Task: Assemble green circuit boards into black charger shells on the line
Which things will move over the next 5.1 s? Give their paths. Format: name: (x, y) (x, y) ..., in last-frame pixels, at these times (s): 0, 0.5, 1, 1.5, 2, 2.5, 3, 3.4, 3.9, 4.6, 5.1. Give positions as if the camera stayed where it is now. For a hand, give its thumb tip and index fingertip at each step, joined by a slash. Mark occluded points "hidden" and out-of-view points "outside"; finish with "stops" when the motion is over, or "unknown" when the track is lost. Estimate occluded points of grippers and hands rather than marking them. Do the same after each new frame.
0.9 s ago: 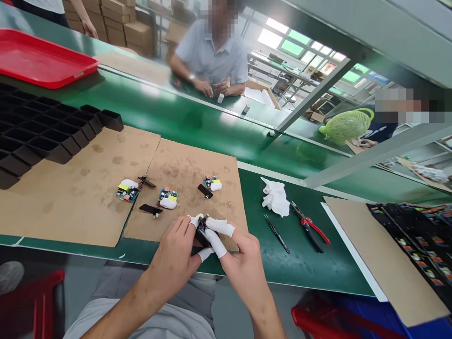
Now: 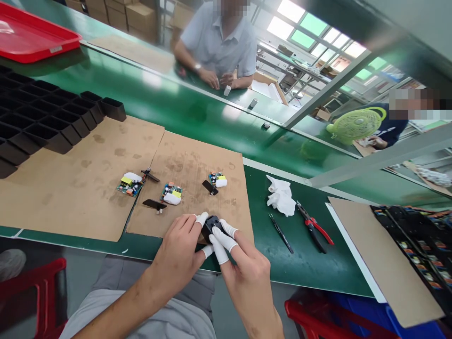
black charger with plug cap: (212, 229) (212, 228) (211, 230) (219, 234) (230, 232) (239, 234) (221, 227) (220, 226) (222, 229) (224, 223) (225, 222)
left hand: (194, 244)/(206, 232) (197, 244)/(205, 242) (194, 246)/(205, 240) (196, 249)/(208, 243) (211, 244)/(203, 214) (207, 245)/(206, 224) (200, 246)/(212, 224) (203, 243)/(216, 226) (206, 242)/(218, 235) (202, 242)/(198, 219) (202, 240)/(201, 223)
right hand: (224, 244)/(210, 247) (229, 247)/(213, 249) (226, 251)/(213, 234) (224, 253)/(211, 236) (241, 236)/(244, 224) (245, 234)/(236, 224) (223, 234)/(228, 223) (225, 236)/(222, 222) (229, 245)/(228, 231) (228, 235)/(223, 222) (230, 234)/(222, 223)

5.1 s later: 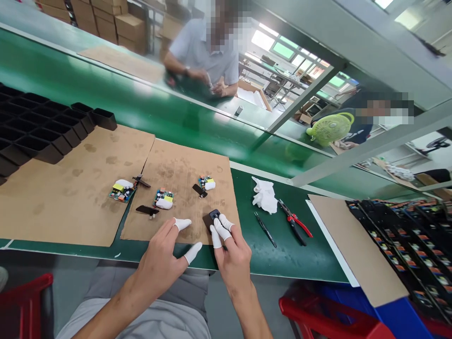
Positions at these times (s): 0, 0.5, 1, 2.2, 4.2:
black charger with plug cap: (212, 220) (211, 219) (253, 235) (228, 214) (167, 97)
green circuit board with wired plug cap: (163, 199) (163, 199) (163, 199) (163, 199) (171, 189)
left hand: (192, 239)/(190, 223) (192, 239)/(190, 226) (191, 242)/(188, 228) (190, 240)/(190, 228) (156, 186)/(157, 177)
right hand: (217, 231)/(209, 222) (213, 230)/(212, 225) (249, 233)/(240, 224) (220, 232)/(220, 220) (173, 203)/(170, 187)

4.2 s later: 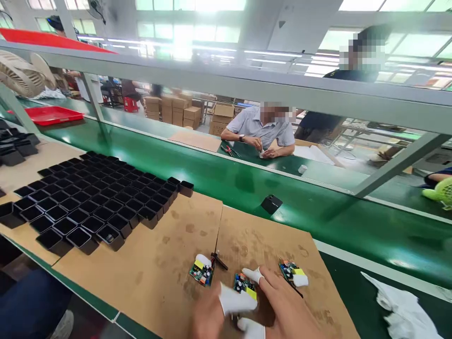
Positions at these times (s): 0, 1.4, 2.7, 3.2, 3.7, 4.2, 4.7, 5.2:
black charger shell: (186, 188) (226, 243) (241, 272) (262, 292) (294, 326) outside outside outside
green circuit board with wired plug cap: (245, 286) (279, 281) (311, 303) (300, 308) outside hidden hidden hidden
left hand: (237, 287)/(235, 271) (230, 251)/(234, 222) (257, 299)/(244, 260) (273, 325)/(266, 273) outside/(296, 296) outside outside outside
right hand: (248, 308)/(244, 282) (269, 290)/(269, 265) (334, 336)/(302, 277) outside/(293, 281) outside/(335, 308) unknown

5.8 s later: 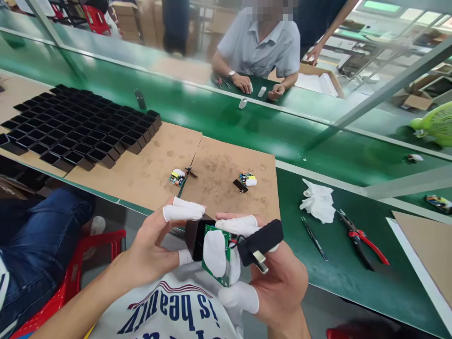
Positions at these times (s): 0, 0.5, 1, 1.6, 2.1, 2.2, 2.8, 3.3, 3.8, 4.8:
black charger shell: (198, 238) (201, 226) (199, 205) (187, 187) (193, 186) (194, 188) (207, 202) (215, 211) stops
green circuit board with wired plug cap: (219, 254) (216, 227) (209, 202) (193, 182) (200, 179) (201, 182) (215, 196) (225, 209) (234, 210) (224, 211)
left hand: (199, 254)/(197, 214) (203, 240)/(205, 207) (202, 218)/(202, 188) (193, 201)/(189, 171) (195, 198)/(193, 170) (197, 200)/(197, 172) (208, 213)/(213, 184) (221, 226)/(224, 195) (219, 227)/(221, 196) (217, 226)/(222, 198)
right hand: (210, 303)/(225, 227) (205, 261)/(223, 205) (200, 226)/(214, 184) (189, 201)/(195, 168) (196, 195)/(208, 166) (196, 199)/(207, 169) (207, 218)/(222, 178) (216, 233)/(233, 190) (230, 232)/(244, 194) (215, 233)/(230, 194)

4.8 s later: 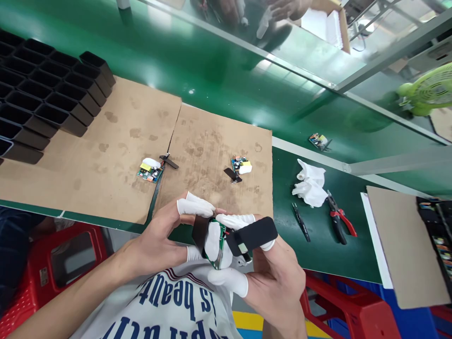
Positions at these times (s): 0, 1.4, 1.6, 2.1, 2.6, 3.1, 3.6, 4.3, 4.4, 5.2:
black charger shell: (203, 234) (191, 237) (182, 252) (157, 320) (162, 305) (218, 246) (227, 226) (220, 212) (214, 210) (217, 213)
green circuit board with wired plug cap: (218, 244) (190, 239) (182, 255) (158, 318) (162, 305) (219, 247) (229, 228) hidden hidden hidden
left hand: (207, 248)/(213, 217) (199, 252)/(193, 217) (193, 268)/(182, 232) (173, 328)/(156, 285) (174, 314)/(158, 279) (224, 259)/(219, 227) (228, 234)/(220, 210) (225, 242)/(202, 202) (221, 238)/(196, 198) (230, 229)/(209, 201)
right hand: (205, 270)/(229, 225) (208, 215)/(193, 195) (209, 231)/(185, 203) outside/(172, 265) (170, 322)/(173, 258) (206, 262)/(223, 217) (227, 245)/(234, 252) (224, 212)/(204, 201) (217, 214)/(195, 201) (247, 200)/(248, 192)

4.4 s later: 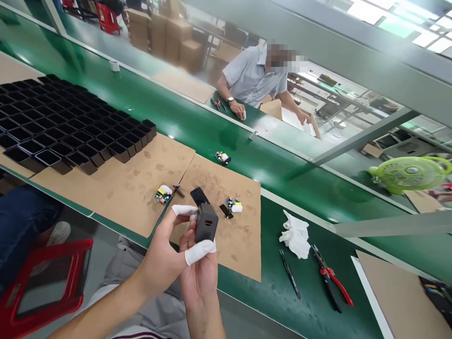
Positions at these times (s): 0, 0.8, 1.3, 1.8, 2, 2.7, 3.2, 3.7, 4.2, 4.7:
black charger shell: (206, 224) (208, 229) (182, 232) (195, 232) (193, 233) (190, 235) stops
black tweezers: (290, 274) (290, 274) (289, 276) (248, 278) (233, 268) (224, 266) (208, 262) stops
left hand: (209, 242)/(196, 212) (216, 238)/(204, 221) (189, 239)/(180, 223) (204, 240)/(187, 224) (200, 243)/(183, 223) (196, 245)/(184, 225) (190, 241)/(183, 224) (189, 239)/(185, 222) stops
right hand: (208, 228)/(193, 219) (232, 229)/(234, 224) (284, 262)/(286, 266) (242, 262)/(236, 252) (225, 254)/(217, 243) (220, 250)/(210, 248) (199, 249)/(189, 234) (195, 248)/(188, 234) (193, 248)/(184, 240) (196, 248)/(189, 235)

